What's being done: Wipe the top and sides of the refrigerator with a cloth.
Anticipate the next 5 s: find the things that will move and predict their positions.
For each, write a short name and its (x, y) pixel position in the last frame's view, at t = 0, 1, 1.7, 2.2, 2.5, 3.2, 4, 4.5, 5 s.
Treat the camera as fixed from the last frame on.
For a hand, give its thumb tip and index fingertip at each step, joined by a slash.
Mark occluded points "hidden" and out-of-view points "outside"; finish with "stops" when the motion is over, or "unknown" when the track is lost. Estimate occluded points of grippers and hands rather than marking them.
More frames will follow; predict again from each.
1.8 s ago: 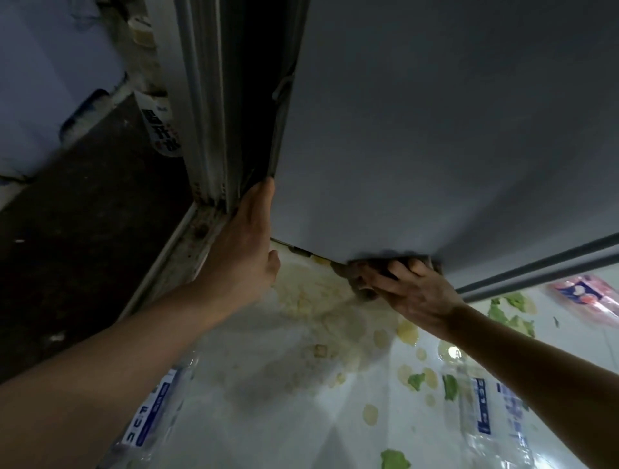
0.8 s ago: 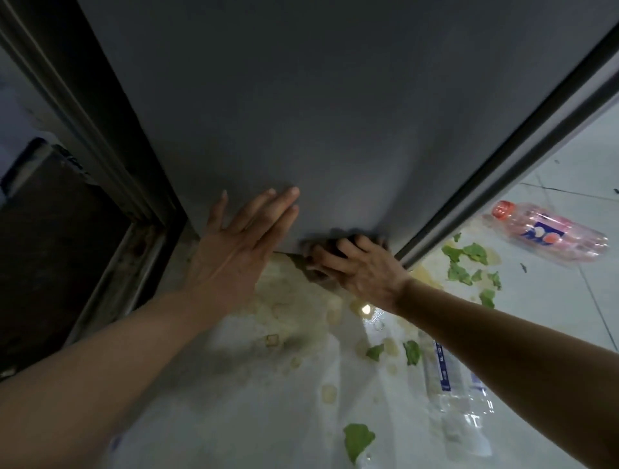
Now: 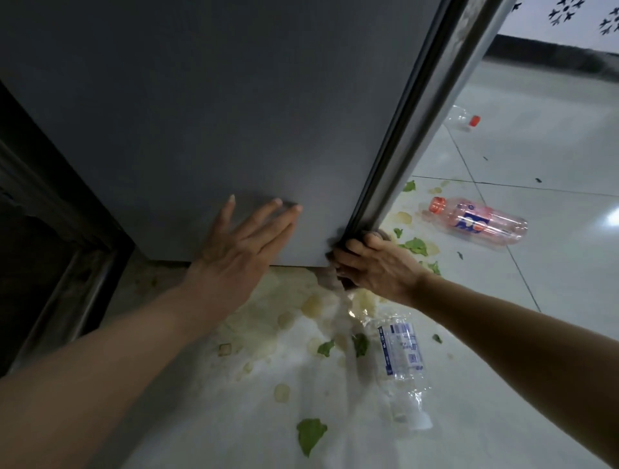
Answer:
brown cloth: (352, 255) (351, 263) (381, 206) (477, 21) outside hidden hidden hidden hidden
left hand: (242, 257)/(285, 216) (275, 230)/(308, 201) (285, 192)/(322, 149) (297, 63)/outside outside unknown
right hand: (367, 274)/(340, 264) (339, 275)/(357, 251) (368, 208)/(392, 197) (473, 1)/outside outside unknown

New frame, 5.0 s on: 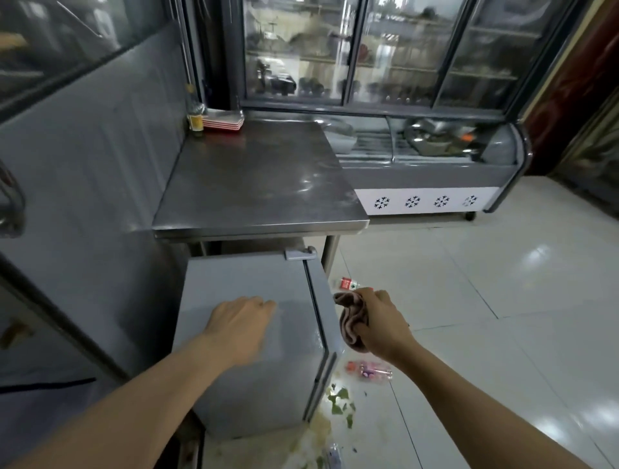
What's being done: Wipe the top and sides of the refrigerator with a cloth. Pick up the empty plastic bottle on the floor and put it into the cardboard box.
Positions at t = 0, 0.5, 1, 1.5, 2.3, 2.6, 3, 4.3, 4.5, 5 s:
brown cloth: (350, 315) (347, 227) (331, 202) (338, 203) stops
left hand: (262, 325)/(271, 307) (294, 243)/(299, 226) (302, 227)/(303, 209) (291, 245)/(292, 222) outside/(223, 458) outside outside outside outside outside/(298, 468)
right hand: (360, 317)/(349, 297) (357, 222)/(349, 211) (341, 201)/(344, 180) (335, 243)/(326, 212) outside/(278, 433) outside outside outside outside/(346, 457) outside/(346, 454)

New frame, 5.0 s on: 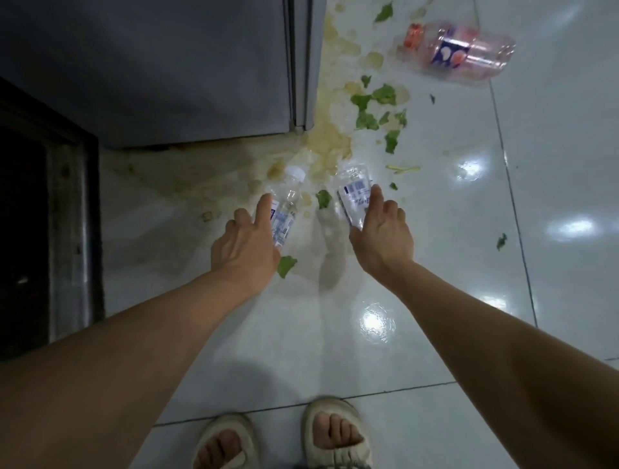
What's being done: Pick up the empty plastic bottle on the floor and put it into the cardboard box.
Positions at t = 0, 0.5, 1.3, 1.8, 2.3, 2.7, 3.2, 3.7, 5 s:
clear bottle with blue label: (283, 215) hidden hidden hidden hidden hidden outside outside outside
clear bottle with blue label: (356, 195) hidden hidden hidden hidden outside outside outside outside
right hand: (356, 221)/(380, 182) outside unknown

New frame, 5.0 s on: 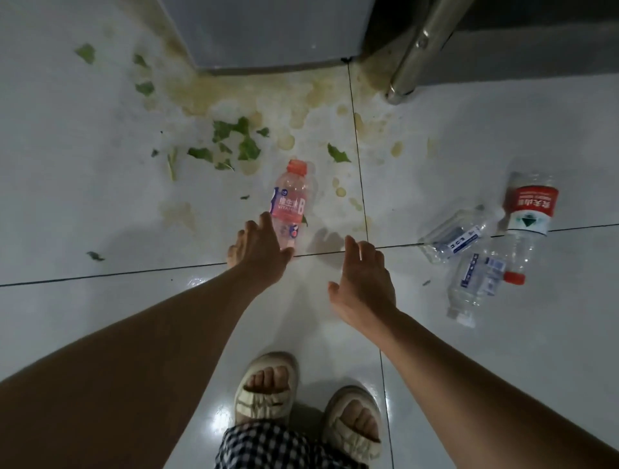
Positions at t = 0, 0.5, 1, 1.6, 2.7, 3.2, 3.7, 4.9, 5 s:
clear bottle with blue label: (478, 280) (478, 280) (478, 280) (476, 272) outside hidden hidden hidden hidden
pink plastic bottle: (289, 205) (296, 208) (415, 216) (443, 243) outside hidden hidden hidden hidden
left hand: (292, 248)/(268, 219) (303, 246)/(273, 205) (410, 268)/(390, 201) (433, 288)/(427, 233) unknown
right hand: (330, 277)/(349, 230) (347, 274)/(369, 234) (466, 305)/(515, 267) (460, 298)/(512, 284) unknown

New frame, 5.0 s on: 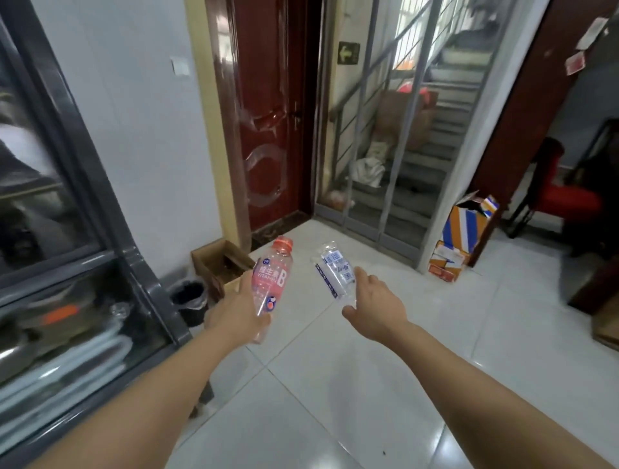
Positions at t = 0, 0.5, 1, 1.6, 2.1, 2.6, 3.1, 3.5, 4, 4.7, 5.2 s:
clear bottle with blue label: (335, 273) (342, 194) (306, 161) (276, 148) (243, 162) (221, 189) (221, 227) (221, 255) (233, 263) stops
pink plastic bottle: (271, 282) (298, 206) (278, 173) (258, 164) (234, 185) (225, 211) (230, 241) (226, 269) (228, 270) stops
left hand: (271, 311)/(253, 270) (300, 227)/(282, 206) (282, 188)/(266, 175) (266, 174)/(250, 169) (242, 186)/(228, 190) (234, 207)/(222, 215) (235, 236)/(231, 246) (232, 264)/(228, 273) (232, 267)/(231, 274) (225, 216)/(219, 221) (236, 178)/(229, 183)
right hand: (345, 302)/(354, 272) (347, 214)/(349, 198) (313, 178)/(312, 166) (280, 162)/(276, 156) (249, 173)/(242, 170) (228, 197)/(219, 195) (227, 230)/(222, 231) (228, 258)/(223, 258) (229, 261)/(221, 263) (222, 210)/(213, 214) (223, 174)/(213, 177)

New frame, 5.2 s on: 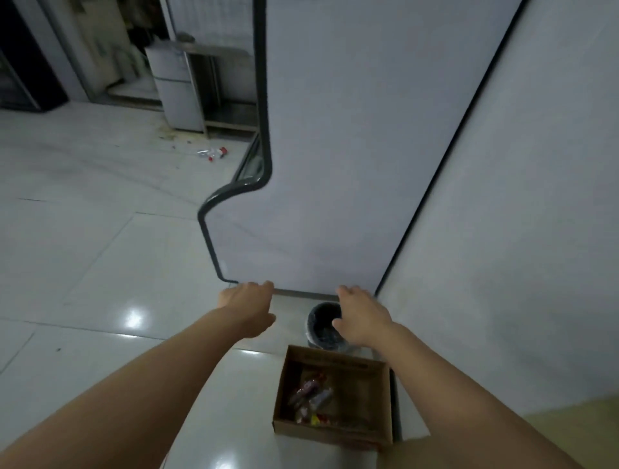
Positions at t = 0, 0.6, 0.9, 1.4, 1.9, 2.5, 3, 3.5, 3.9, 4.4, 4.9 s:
left hand: (276, 307)/(270, 282) (71, 295)/(54, 267) outside outside outside outside (64, 58)/(66, 54) (108, 55)/(110, 53) (138, 62)/(141, 61) (173, 86)/(176, 86) (193, 126)/(195, 125)
right hand: (334, 314)/(337, 290) (159, 274)/(164, 242) (28, 246)/(42, 216) outside outside/(5, 95) (43, 76)/(56, 68) (96, 60)/(107, 53) (130, 59)/(140, 56) (156, 66)/(167, 65) (186, 93)/(195, 94) (200, 132)/(207, 132)

